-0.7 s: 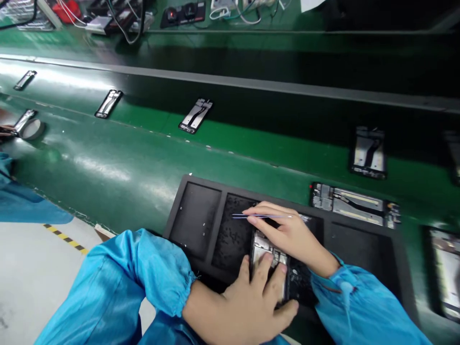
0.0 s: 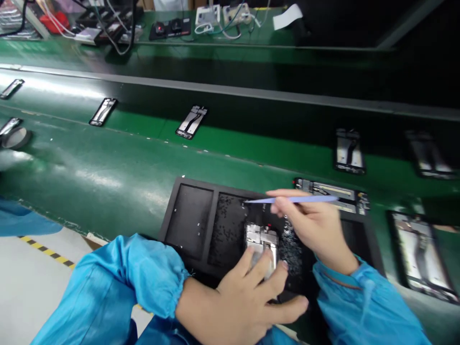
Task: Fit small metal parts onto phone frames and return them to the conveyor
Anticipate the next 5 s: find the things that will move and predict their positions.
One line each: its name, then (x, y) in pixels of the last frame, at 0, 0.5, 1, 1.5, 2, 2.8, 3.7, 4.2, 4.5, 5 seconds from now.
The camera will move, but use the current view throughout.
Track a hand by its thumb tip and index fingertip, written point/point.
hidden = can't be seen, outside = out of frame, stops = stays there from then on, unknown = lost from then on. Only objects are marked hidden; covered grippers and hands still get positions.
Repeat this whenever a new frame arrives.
purple tweezers: (291, 200) (284, 210) (279, 210) (279, 204) (318, 197) (301, 200) (391, 218) (446, 214) (408, 205) (456, 226)
phone frame with black flex cable: (260, 266) (267, 267) (273, 267) (281, 270) (283, 271) (299, 287) (352, 299) (380, 114) (420, 118) (420, 118)
phone frame with black flex cable: (192, 121) (192, 121) (192, 121) (192, 121) (192, 121) (192, 121) (192, 121) (192, 121) (269, 119) (291, 240)
left hand: (277, 310)/(297, 290) (247, 218)/(250, 225) (252, 223)/(253, 225) (259, 227)/(250, 225) (250, 223)/(252, 225) (258, 227)/(249, 223) (263, 237)/(257, 194) (307, 121)/(297, 111) (249, 132)/(240, 123) (243, 222)/(230, 182)
right hand: (270, 201)/(263, 203) (270, 209)/(275, 225) (268, 210)/(268, 221) (271, 203)/(274, 221) (309, 194)/(303, 213) (298, 196)/(294, 214) (392, 220)/(346, 205) (453, 201)/(393, 195) (425, 196)/(373, 193) (452, 212)/(404, 217)

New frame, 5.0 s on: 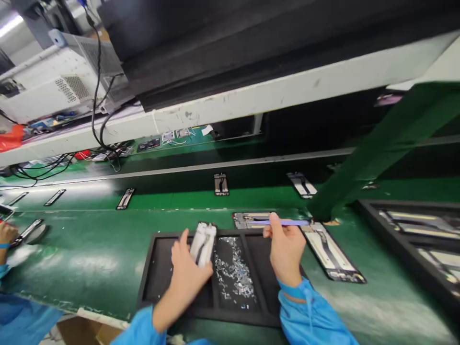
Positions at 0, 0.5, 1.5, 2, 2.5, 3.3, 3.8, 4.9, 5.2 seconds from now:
purple tweezers: (280, 222) (234, 251) (262, 247) (258, 262) (260, 262) (248, 251) (209, 243) (220, 237) (209, 241)
phone frame with black flex cable: (201, 249) (208, 292) (208, 288) (209, 288) (209, 285) (209, 284) (207, 279) stops
left hand: (203, 257)/(185, 227) (210, 278)/(204, 252) (220, 259)/(218, 258) (219, 252)/(215, 253) (218, 251)/(216, 253) (219, 285)/(220, 267) (230, 328)/(227, 283) stops
right hand: (269, 216)/(270, 224) (223, 245)/(227, 244) (252, 238)/(251, 239) (244, 258)/(243, 263) (246, 257)/(246, 263) (232, 247)/(230, 250) (198, 242)/(203, 251) (204, 240)/(204, 239) (203, 244)/(198, 238)

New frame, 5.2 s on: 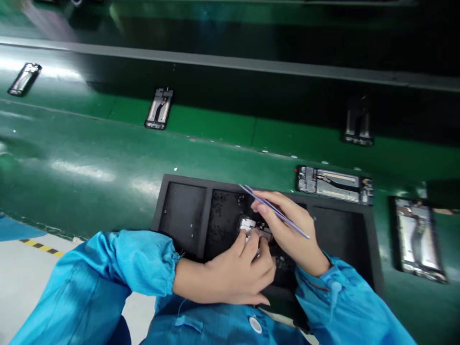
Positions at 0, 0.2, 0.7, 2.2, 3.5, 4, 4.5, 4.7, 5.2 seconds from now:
purple tweezers: (275, 211) (272, 212) (264, 216) (279, 215) (347, 219) (352, 219) (348, 217) (344, 216) (342, 215)
phone frame with black flex cable: (253, 256) (252, 256) (254, 256) (250, 259) (243, 256) stops
left hand: (270, 301)/(274, 257) (269, 299)/(273, 257) (270, 299)/(273, 259) (282, 336)/(282, 293) (244, 217)/(244, 216) (250, 218)/(246, 217) (249, 216)/(245, 216) (250, 218)/(246, 217) (251, 220)/(248, 218)
right hand: (256, 209)/(248, 199) (256, 216)/(253, 208) (251, 216)/(250, 212) (262, 210)/(255, 211) (340, 206)/(338, 195) (346, 205)/(339, 197) (340, 204)/(330, 196) (339, 203)/(328, 197) (333, 202)/(322, 197)

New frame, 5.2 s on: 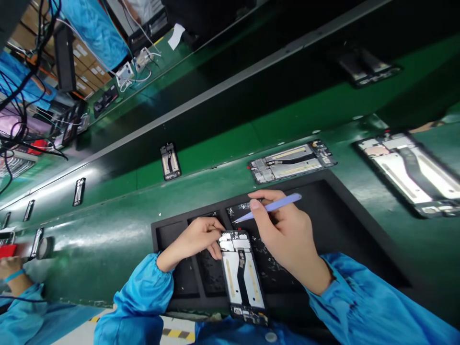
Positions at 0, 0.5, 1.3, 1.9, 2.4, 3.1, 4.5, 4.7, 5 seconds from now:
purple tweezers: (267, 209) (255, 212) (253, 220) (256, 217) (251, 216) (253, 216) (261, 227) stops
left hand: (224, 238)/(225, 235) (220, 237)/(228, 234) (221, 234)/(227, 233) (217, 232)/(228, 239) (218, 227)/(227, 229) (217, 224)/(226, 229) (226, 235)/(224, 233) stops
right hand: (253, 202)/(249, 199) (239, 211)/(240, 214) (236, 220)/(241, 228) (244, 217)/(246, 223) (237, 214)/(241, 216) (240, 214)/(244, 214) (247, 224)/(256, 225) stops

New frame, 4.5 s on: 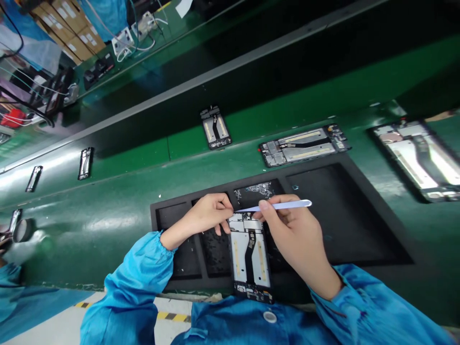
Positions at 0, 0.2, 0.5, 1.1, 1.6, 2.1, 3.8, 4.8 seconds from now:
purple tweezers: (273, 207) (276, 207) (275, 207) (273, 207) (283, 207) (287, 206) hidden (401, 277)
phone frame with black flex cable: (250, 256) (252, 257) (253, 258) (253, 259) (253, 260) (258, 263) (184, 127) (198, 115)
phone frame with black flex cable: (215, 127) (215, 127) (215, 127) (215, 127) (215, 127) (215, 127) (215, 127) (241, 234)
left hand: (233, 216)/(231, 214) (234, 215)/(231, 213) (234, 215)/(231, 213) (235, 215)/(232, 213) (235, 212)/(231, 212) (238, 214)/(230, 212) (198, 119)/(187, 114) (257, 251)/(226, 213)
right hand: (260, 203)/(266, 206) (263, 202)/(268, 206) (262, 202)/(268, 206) (260, 203)/(267, 207) (268, 200)/(273, 205) (277, 199)/(278, 204) unknown

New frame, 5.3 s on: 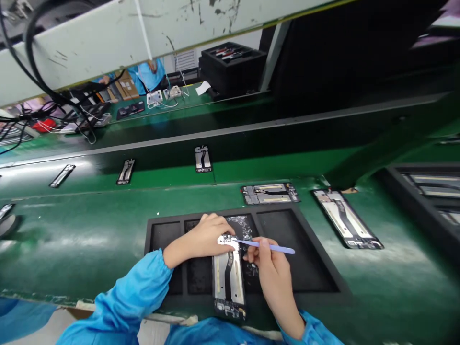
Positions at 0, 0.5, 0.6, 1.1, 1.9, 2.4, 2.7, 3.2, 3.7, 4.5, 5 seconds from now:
purple tweezers: (264, 245) (261, 244) (266, 242) (278, 234) (262, 212) (266, 211) (265, 213) (255, 214) (263, 218) (258, 215) (229, 217)
phone frame with black flex cable: (229, 277) (235, 286) (234, 286) (232, 288) (236, 307) (246, 327) (248, 327) (238, 292) (240, 260) (237, 278) (245, 275)
left hand: (232, 250)/(232, 237) (234, 249)/(233, 238) (236, 247)/(232, 237) (236, 236)/(232, 237) (251, 284)/(251, 284) (240, 272)/(254, 277) (245, 273)/(257, 280) (251, 284)/(246, 282) (255, 298)/(249, 282) (258, 305)/(248, 271) (258, 306)/(244, 259)
right hand: (260, 237)/(251, 242) (256, 237)/(249, 241) (264, 236)/(257, 238) (268, 234)/(263, 233) (254, 215)/(256, 222) (256, 217)/(256, 220) (255, 218)/(256, 223) (248, 218)/(252, 221) (251, 220)/(258, 222) (248, 216)/(253, 221) (219, 219)/(229, 229)

